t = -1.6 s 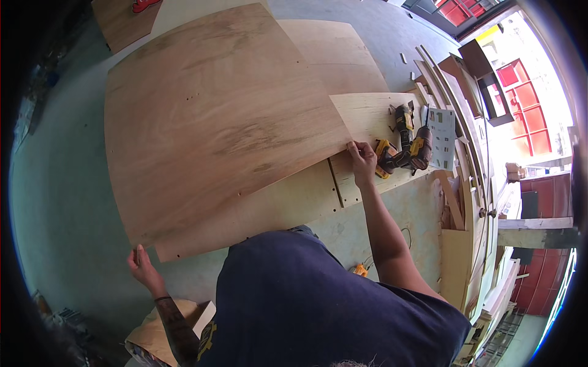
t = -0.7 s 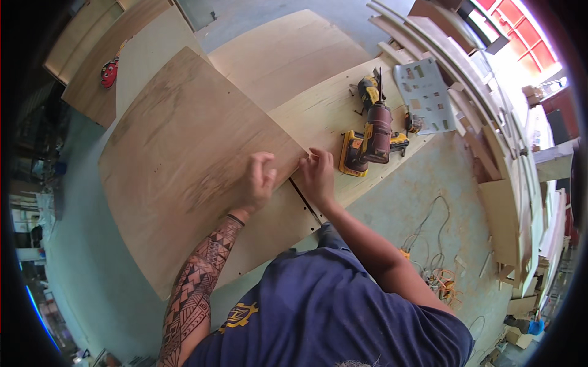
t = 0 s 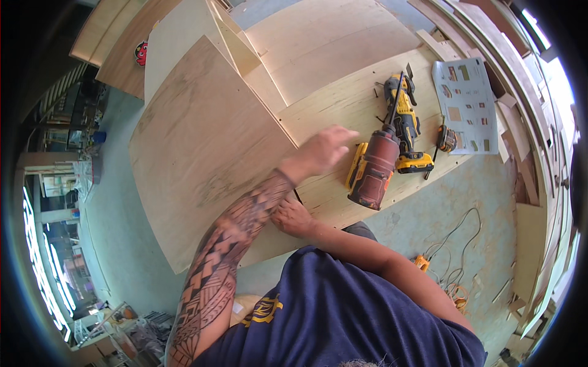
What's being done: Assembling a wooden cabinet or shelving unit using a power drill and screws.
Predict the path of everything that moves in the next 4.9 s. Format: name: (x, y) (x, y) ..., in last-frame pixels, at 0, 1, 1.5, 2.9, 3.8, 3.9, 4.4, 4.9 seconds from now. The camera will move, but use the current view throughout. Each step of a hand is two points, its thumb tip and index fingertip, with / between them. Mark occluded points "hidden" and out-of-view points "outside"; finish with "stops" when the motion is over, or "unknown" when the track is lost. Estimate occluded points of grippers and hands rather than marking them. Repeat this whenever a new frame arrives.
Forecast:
red and yellow impact driver: (373, 170) (373, 170) (373, 170) (377, 167) (369, 184) stops
large brown plywood panel: (207, 147) (202, 150) (191, 140) (203, 152) (211, 148) (214, 142) (190, 170) (191, 170)
left hand: (346, 146)/(355, 136) (347, 112)/(351, 108) (402, 69)/(400, 72) (382, 193)/(387, 153) (184, 272)/(174, 274) (191, 269)/(183, 269) (192, 264)/(185, 262) (192, 263)/(187, 260)
right hand: (273, 221)/(263, 207) (283, 217)/(277, 208) (274, 216)/(265, 206) (269, 218)/(260, 203) (291, 187)/(293, 172) (290, 185)/(294, 168) (293, 178)/(292, 164) (291, 177)/(293, 165)

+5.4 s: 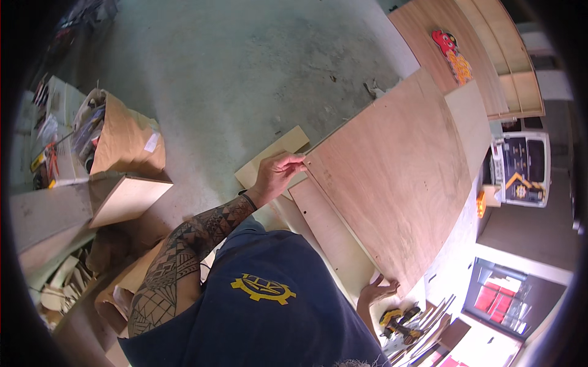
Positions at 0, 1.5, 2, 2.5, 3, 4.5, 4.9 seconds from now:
red and yellow impact driver: (397, 327) (419, 320) (423, 279) (418, 275) (429, 281) (417, 285) (399, 280)
dark screw: hidden (434, 321) (403, 290) (398, 286) (403, 292) stops
dark screw: hidden (399, 314) (399, 314) (399, 314) (399, 314) (399, 314) (400, 302)
left hand: (301, 166)/(305, 159) (405, 326)/(413, 328) (417, 293)/(415, 286) (412, 289)/(409, 281) (422, 298)/(422, 284) (412, 298)/(411, 288) (398, 294)/(397, 284)
right hand: (384, 277)/(396, 280) (358, 254)/(376, 249) (369, 269)/(384, 261) (368, 268)/(381, 260) (369, 270)/(380, 260) (390, 298)/(398, 299) (389, 308)/(393, 304)

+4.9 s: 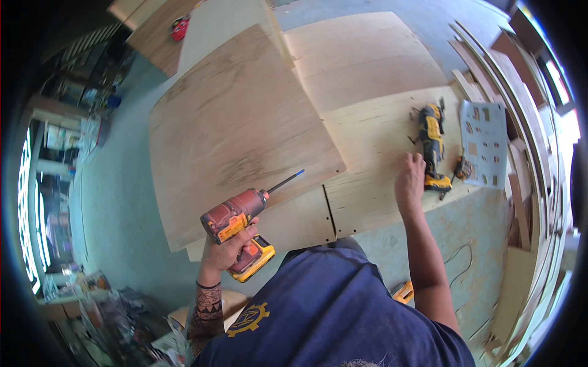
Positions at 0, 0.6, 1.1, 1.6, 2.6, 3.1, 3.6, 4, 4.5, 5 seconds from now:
red and yellow impact driver: (235, 223) (194, 266) (177, 287) (182, 291) (145, 279) (144, 270) (141, 257) (144, 256) (142, 257) (145, 270)
dark screw: (356, 177) (247, 199) (203, 233) (190, 238) (167, 252) (170, 249) (169, 248) (171, 248) stops
left hand: (253, 228)/(251, 220) (208, 278)/(202, 267) (183, 290)/(180, 283) (189, 292)/(186, 281) (152, 283)/(153, 281) (151, 274)/(151, 274) (149, 266)/(147, 267) (151, 264)/(148, 266) (149, 262)/(147, 265) (149, 270)/(154, 264)
right hand: (407, 169)/(406, 159) (252, 193)/(248, 189) (198, 229)/(196, 227) (186, 238)/(185, 237) (203, 240)/(195, 233) (203, 241)/(194, 234) (203, 242)/(195, 235) (203, 243)/(195, 237) (206, 242)/(196, 233) (254, 211)/(251, 200)

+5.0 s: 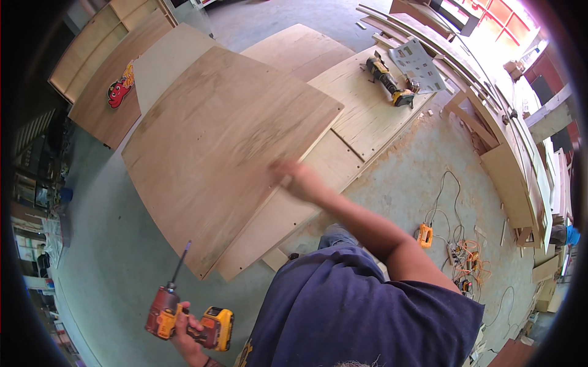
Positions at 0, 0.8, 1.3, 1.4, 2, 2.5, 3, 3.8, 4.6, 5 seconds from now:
red and yellow impact driver: (175, 317) (308, 237) (279, 245) (276, 250) (258, 271) (229, 243) (225, 202) (226, 205) (259, 205) (308, 183)
dark screw: hidden hidden (296, 171) (289, 176) (278, 199) (267, 206) (270, 188) (273, 193) stops
left hand: (181, 313)/(183, 305) (329, 235)/(315, 236) (298, 238)/(289, 229) (295, 242)/(287, 235) (277, 264)/(270, 262) (249, 245)/(239, 244) (245, 207)/(232, 207) (246, 214)/(238, 222) (275, 201)/(269, 194) (307, 185)/(293, 173)
right hand: (280, 180)/(274, 170) (372, 83)/(372, 81) (304, 154)/(297, 152) (295, 164)/(290, 164) (279, 187)/(274, 191) (270, 195)/(266, 200) (281, 176)/(282, 186) (296, 129)/(300, 129) (376, 93)/(374, 91) (358, 93)/(355, 91)

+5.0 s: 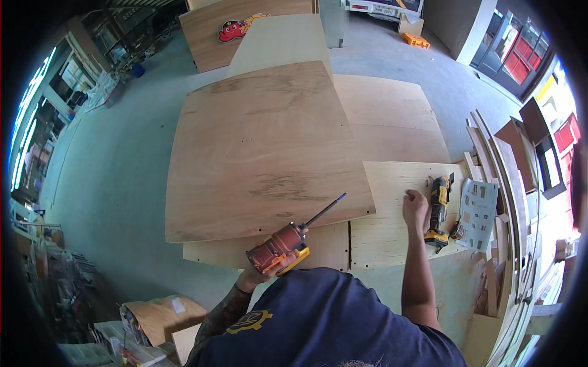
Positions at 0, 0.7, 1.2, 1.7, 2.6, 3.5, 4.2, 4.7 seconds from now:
red and yellow impact driver: (278, 250) (212, 246) (236, 225) (256, 218) (167, 220) (155, 255) (156, 256) (151, 243)
dark screw: (407, 194) (354, 216) (323, 195) (332, 187) (207, 139) (151, 179) (180, 189) (197, 173)
left hand: (275, 251)/(275, 232) (226, 251)/(229, 236) (252, 234)/(256, 220) (273, 227)/(275, 220) (179, 218)/(179, 204) (163, 249)/(162, 241) (164, 254)/(167, 244) (161, 244)/(168, 231)
right hand: (407, 195)/(407, 191) (345, 225)/(346, 221) (328, 191)/(325, 189) (337, 185)/(333, 183) (320, 231)/(346, 210) (294, 153)/(300, 137) (266, 242)/(259, 212) (255, 243)/(259, 223)

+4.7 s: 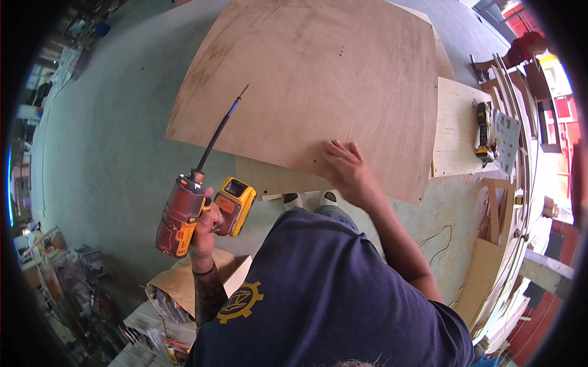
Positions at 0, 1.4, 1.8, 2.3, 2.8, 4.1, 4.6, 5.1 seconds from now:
red and yellow impact driver: (187, 217) (269, 170) (275, 172) (268, 168) (224, 165) (257, 176) (321, 122) (267, 105)
dark screw: (244, 90) (331, 163) (331, 163) (327, 163) hidden hidden hidden hidden
dark screw: hidden hidden hidden hidden hidden hidden (417, 69) (340, 47)
left hand: (205, 214)/(206, 189) (287, 192)/(269, 169) (294, 191)/(278, 172) (287, 190)/(270, 174) (243, 183)/(241, 173) (278, 175)/(273, 178) (348, 133)/(337, 127) (299, 107)/(292, 108)
right hand: (329, 174)/(332, 148) (360, 164)/(374, 143) unknown

